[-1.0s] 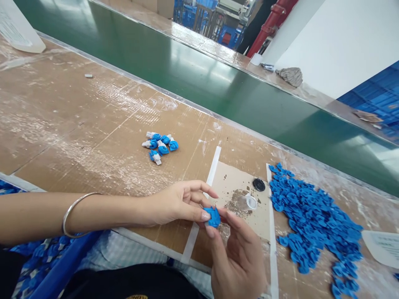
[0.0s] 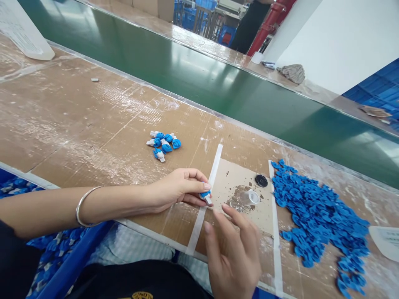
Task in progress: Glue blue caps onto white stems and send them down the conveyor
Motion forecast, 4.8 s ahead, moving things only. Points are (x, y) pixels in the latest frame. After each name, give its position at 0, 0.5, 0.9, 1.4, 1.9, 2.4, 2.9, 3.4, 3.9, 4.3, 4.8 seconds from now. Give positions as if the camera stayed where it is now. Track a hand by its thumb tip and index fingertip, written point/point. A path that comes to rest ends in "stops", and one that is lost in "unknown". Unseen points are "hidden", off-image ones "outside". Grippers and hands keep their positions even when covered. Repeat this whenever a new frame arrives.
white stem with blue head: (206, 198) (207, 196) (206, 195) (206, 199) (203, 198) (203, 199) (205, 198) (203, 197) (202, 200) (189, 191) (88, 164)
blue cap: (204, 194) (205, 193) (204, 192) (205, 198) (202, 197) (202, 198) (203, 198) (202, 196) (201, 198) (188, 186) (88, 163)
left hand: (217, 187)/(207, 185) (214, 188)/(206, 187) (217, 185)/(205, 186) (222, 192)/(202, 189) (217, 193)/(199, 189) (219, 194)/(199, 189) (214, 192)/(198, 190) (218, 192)/(199, 190) (219, 196)/(199, 190) (195, 189)/(189, 188) (95, 160)/(98, 160)
right hand: (213, 223)/(213, 214) (204, 211)/(199, 198) (212, 233)/(210, 233) (218, 247)/(216, 233) (202, 218)/(199, 203) (203, 220)/(197, 207) (204, 217)/(198, 203) (196, 228)/(195, 229) (198, 232)/(193, 236) (255, 251)/(252, 253) (286, 243)/(275, 231)

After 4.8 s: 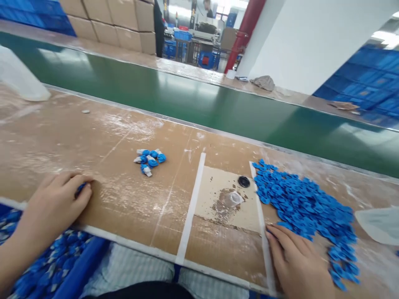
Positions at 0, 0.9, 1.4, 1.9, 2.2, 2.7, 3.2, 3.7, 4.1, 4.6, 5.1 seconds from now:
white stem with blue head: (80, 189) (68, 188) stops
blue cap: (80, 189) (70, 185) stops
white stem with blue head: (146, 169) (150, 177) (159, 173) (216, 188) (213, 194) (214, 200) (211, 198) (206, 201) (147, 168) (135, 160) (123, 151)
blue cap: hidden (270, 227) (265, 221) (262, 217) (244, 200) (234, 196) (222, 199) (204, 198) (146, 168) (135, 159) (125, 151)
left hand: (87, 185)/(89, 185) (151, 178)/(153, 174) (163, 176)/(163, 173) (217, 193)/(220, 187) (214, 197)/(215, 191) (216, 203)/(217, 198) (216, 202)/(214, 195) (215, 207)/(210, 199) (151, 171)/(149, 166) (135, 157)/(142, 155) (149, 162)/(150, 158)
right hand: (273, 242)/(263, 231) (268, 226)/(264, 216) (270, 233)/(261, 220) (262, 223)/(261, 217) (244, 209)/(249, 194) (235, 208)/(242, 191) (226, 211)/(234, 195) (219, 219)/(220, 198) (270, 193)/(269, 191) (262, 196)/(260, 192) (269, 205)/(266, 203)

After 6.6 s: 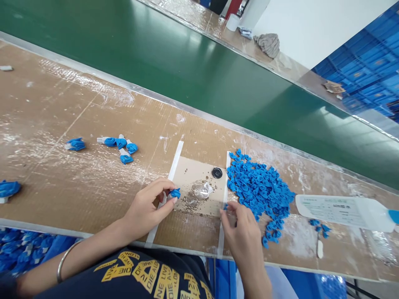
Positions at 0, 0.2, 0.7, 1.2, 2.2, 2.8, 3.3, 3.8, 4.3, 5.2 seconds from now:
white stem with blue head: (175, 194) (175, 194) (175, 196) (175, 197) (175, 199) (187, 206) (182, 207) (126, 180) (90, 158) (88, 156)
blue cap: (226, 207) (226, 207) (226, 209) (225, 212) (201, 197) (195, 208) (180, 206) (125, 179) (90, 157) (90, 155)
white stem with blue head: (125, 156) (125, 156) (125, 156) (125, 156) (125, 156) (125, 156) (125, 156) (125, 156) (125, 156) (133, 180)
left hand: (172, 197)/(177, 192) (172, 197)/(178, 193) (175, 200)/(176, 194) (175, 201)/(178, 195) (178, 199)/(181, 193) (190, 208)/(188, 195) (192, 214)/(188, 199) (125, 182)/(129, 177) (95, 159)/(100, 155) (132, 183)/(140, 171)
right hand: (227, 210)/(229, 206) (233, 216)/(232, 211) (225, 213)/(223, 205) (226, 215)/(221, 206) (202, 203)/(205, 190) (195, 214)/(208, 196) (184, 215)/(185, 201) (249, 216)/(251, 213) (227, 204)/(229, 201) (221, 211)/(233, 194)

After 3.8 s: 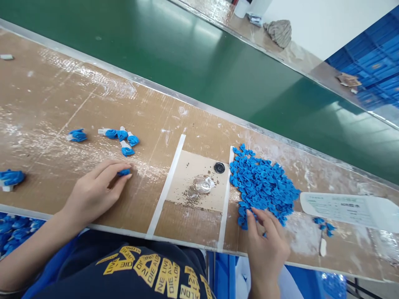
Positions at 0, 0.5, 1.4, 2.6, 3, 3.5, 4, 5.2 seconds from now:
white stem with blue head: (125, 172) (93, 151) (63, 160) stops
blue cap: (124, 171) (92, 149) (64, 158) stops
white stem with blue head: (127, 149) (127, 149) (130, 173) (171, 202) (172, 206) (152, 192) (93, 155) (78, 168)
blue cap: hidden hidden (225, 201) (191, 201) (175, 203) (150, 190) (91, 156) (75, 168)
white stem with blue head: (108, 133) (108, 133) (108, 133) (108, 133) (108, 133) (108, 133) (108, 133) (131, 179)
left hand: (125, 174)/(128, 169) (93, 151)/(99, 146) (132, 175)/(139, 164) (169, 190)/(178, 180) (171, 193)/(180, 179) (159, 194)/(169, 172) (109, 164)/(112, 158) (132, 180)/(142, 175)
right hand: (249, 211)/(252, 208) (228, 199)/(230, 195) (222, 205)/(234, 189) (196, 208)/(207, 189) (181, 211)/(192, 190) (219, 196)/(219, 188) (234, 190)/(234, 186) unknown

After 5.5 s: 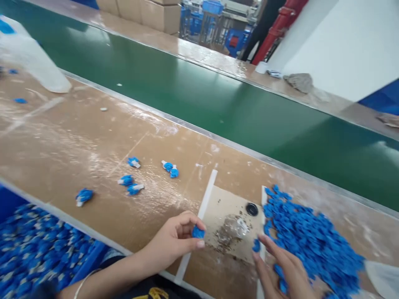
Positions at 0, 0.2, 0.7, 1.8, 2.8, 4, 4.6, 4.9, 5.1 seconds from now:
white stem with blue head: (198, 233) (208, 232) (227, 238) (184, 208) hidden (156, 183) stops
blue cap: hidden (246, 231) (243, 243) (183, 207) hidden (158, 183) stops
white stem with blue head: (167, 166) (167, 166) (167, 166) (167, 166) (170, 169) (229, 241) (224, 240) (204, 220) (179, 198)
blue cap: hidden hidden hidden hidden (270, 251) (241, 245) (224, 237) (204, 218) (179, 198)
left hand: (210, 246)/(205, 233) (211, 240)/(207, 225) (230, 241)/(225, 219) (184, 208)/(189, 205) (168, 170)/(170, 170) (235, 247)/(233, 240) (234, 251)/(228, 239) (210, 228)/(207, 223) (180, 202)/(180, 197)

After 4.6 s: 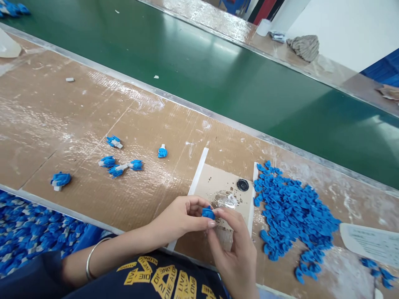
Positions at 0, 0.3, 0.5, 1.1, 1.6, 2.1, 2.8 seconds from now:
white stem with blue head: (208, 216) (188, 199) (162, 179) (144, 170) (142, 171) stops
blue cap: (208, 213) (187, 197) (162, 178) (144, 169) (143, 170) stops
white stem with blue head: (162, 152) (162, 152) (162, 152) (162, 152) (163, 155) (162, 152) (208, 219)
blue cap: hidden hidden (257, 202) (260, 214) (256, 214) (238, 211) (234, 224)
left hand: (218, 225)/(213, 214) (195, 206)/(193, 201) (165, 183)/(166, 178) (153, 169)/(152, 158) (164, 159)/(165, 153) (164, 156)/(167, 153) (212, 203)/(213, 228)
right hand: (213, 226)/(216, 213) (252, 219)/(253, 211) (258, 206)/(256, 202) (265, 216)/(266, 210) (257, 218)/(255, 213) (240, 218)/(247, 200) (238, 232)/(246, 208)

